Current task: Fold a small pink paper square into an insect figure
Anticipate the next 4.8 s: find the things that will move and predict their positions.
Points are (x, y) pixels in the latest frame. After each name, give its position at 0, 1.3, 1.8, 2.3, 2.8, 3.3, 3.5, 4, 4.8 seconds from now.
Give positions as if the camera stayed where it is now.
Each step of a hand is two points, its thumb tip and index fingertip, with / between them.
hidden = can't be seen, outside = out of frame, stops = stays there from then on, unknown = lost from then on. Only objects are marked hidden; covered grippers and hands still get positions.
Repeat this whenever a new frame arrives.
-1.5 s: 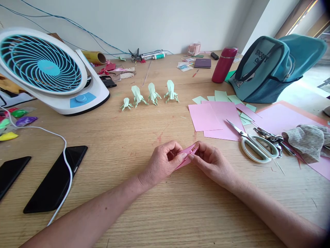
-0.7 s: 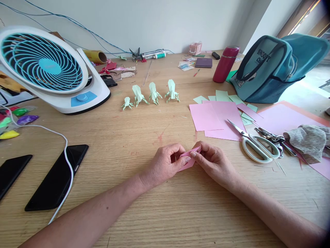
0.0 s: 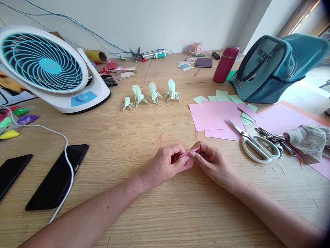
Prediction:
folded pink paper: (188, 158) (187, 154) (188, 153) (187, 153) (189, 153) (188, 152) (188, 151) (188, 150) (191, 158)
left hand: (190, 157)/(184, 163) (191, 157)/(185, 162) (188, 156)/(188, 157) (185, 151)/(186, 149) (186, 155)/(190, 156) (183, 150)/(188, 154) (185, 153)/(189, 154) (186, 155)/(187, 154) (190, 164)/(189, 168)
right hand: (188, 153)/(190, 159) (189, 153)/(190, 159) (190, 151)/(190, 153) (193, 150)/(192, 150) (193, 149)/(192, 150) (193, 149)/(191, 152) (194, 149)/(192, 151) (194, 148)/(191, 151) (196, 162)/(192, 164)

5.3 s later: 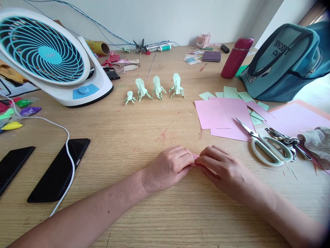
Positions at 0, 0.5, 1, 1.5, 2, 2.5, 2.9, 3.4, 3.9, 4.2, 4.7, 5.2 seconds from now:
folded pink paper: (195, 158) (195, 162) (194, 161) (194, 160) (194, 162) (193, 163) (192, 161) (192, 163) (194, 164) stops
left hand: (193, 164)/(194, 169) (192, 171)/(200, 170) (190, 172)/(196, 170) (193, 170)/(199, 168) (196, 173)/(195, 172) (194, 172)/(196, 172) (193, 171)/(196, 171) (193, 173)/(194, 172) (193, 172)/(195, 172) (192, 171)/(194, 173) (191, 172)/(191, 176) (193, 174)/(194, 176)
right hand: (199, 163)/(197, 169) (202, 173)/(196, 176) (203, 176)/(199, 182) (201, 172)/(201, 181) (207, 171)/(196, 169) (202, 167)/(201, 173) (198, 166)/(200, 170) (197, 166)/(200, 171) (199, 167)/(200, 170) (203, 169)/(201, 170) (203, 170)/(200, 180) (200, 172)/(202, 176)

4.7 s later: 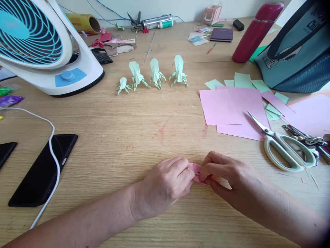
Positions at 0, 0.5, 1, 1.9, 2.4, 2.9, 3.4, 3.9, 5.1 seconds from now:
right hand: (207, 174)/(202, 185) (202, 175)/(205, 181) (205, 174)/(204, 183) (209, 176)/(208, 183) (209, 181)/(208, 194) (210, 182)/(208, 193) (214, 186)/(212, 194) (208, 184)/(206, 195) (208, 180)/(210, 192)

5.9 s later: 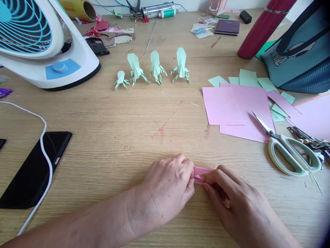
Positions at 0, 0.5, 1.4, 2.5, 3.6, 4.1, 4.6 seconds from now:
left hand: (187, 175)/(185, 184) (191, 175)/(188, 178) (195, 175)/(194, 177) (196, 175)/(193, 178) (194, 175)/(191, 178) (195, 176)/(189, 180) (191, 173)/(191, 179)
right hand: (208, 183)/(210, 193) (214, 182)/(217, 192) (213, 208)/(196, 185) (215, 209)/(202, 188) (218, 213)/(206, 191) (220, 216)/(204, 193) (215, 194)/(196, 187)

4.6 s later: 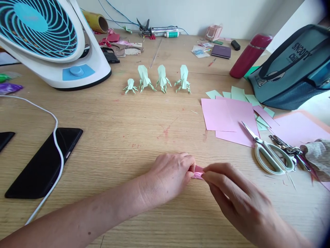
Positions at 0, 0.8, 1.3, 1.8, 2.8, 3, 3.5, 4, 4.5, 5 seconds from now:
folded pink paper: (198, 172) (195, 168) (192, 168) (191, 169) (195, 165) (196, 163) (196, 169) (193, 169) (190, 170) (190, 170)
left hand: (192, 170)/(192, 175) (185, 171)/(188, 174) (178, 177)/(195, 173) (178, 184)/(185, 176) (191, 172)/(196, 167) (195, 170)/(193, 168) (194, 177)/(191, 180) (192, 176)/(191, 175) (181, 173)/(179, 181) (181, 173)/(179, 178)
right hand: (213, 184)/(198, 178) (217, 192)/(194, 178) (214, 188)/(195, 182) (212, 189)/(193, 179) (203, 181)/(191, 174) (205, 176)/(195, 174) (202, 181)/(195, 179) (200, 182)/(194, 182) (198, 178)/(194, 182) (195, 174)/(193, 180)

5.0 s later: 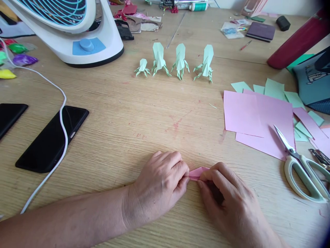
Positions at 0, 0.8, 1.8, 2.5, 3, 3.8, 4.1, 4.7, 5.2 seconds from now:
left hand: (186, 174)/(183, 179) (177, 174)/(180, 178) (191, 173)/(187, 174) (195, 176)/(197, 177) (185, 189)/(200, 180) (188, 196)/(195, 185) (189, 197)/(191, 190) (190, 202)/(193, 185) (188, 203)/(191, 185)
right hand: (204, 180)/(200, 186) (203, 181)/(197, 186) (206, 195)/(192, 181) (234, 211)/(204, 184) (229, 204)/(204, 182) (228, 202)/(203, 183) (228, 202)/(203, 183) (226, 205)/(203, 185) (222, 202)/(202, 185)

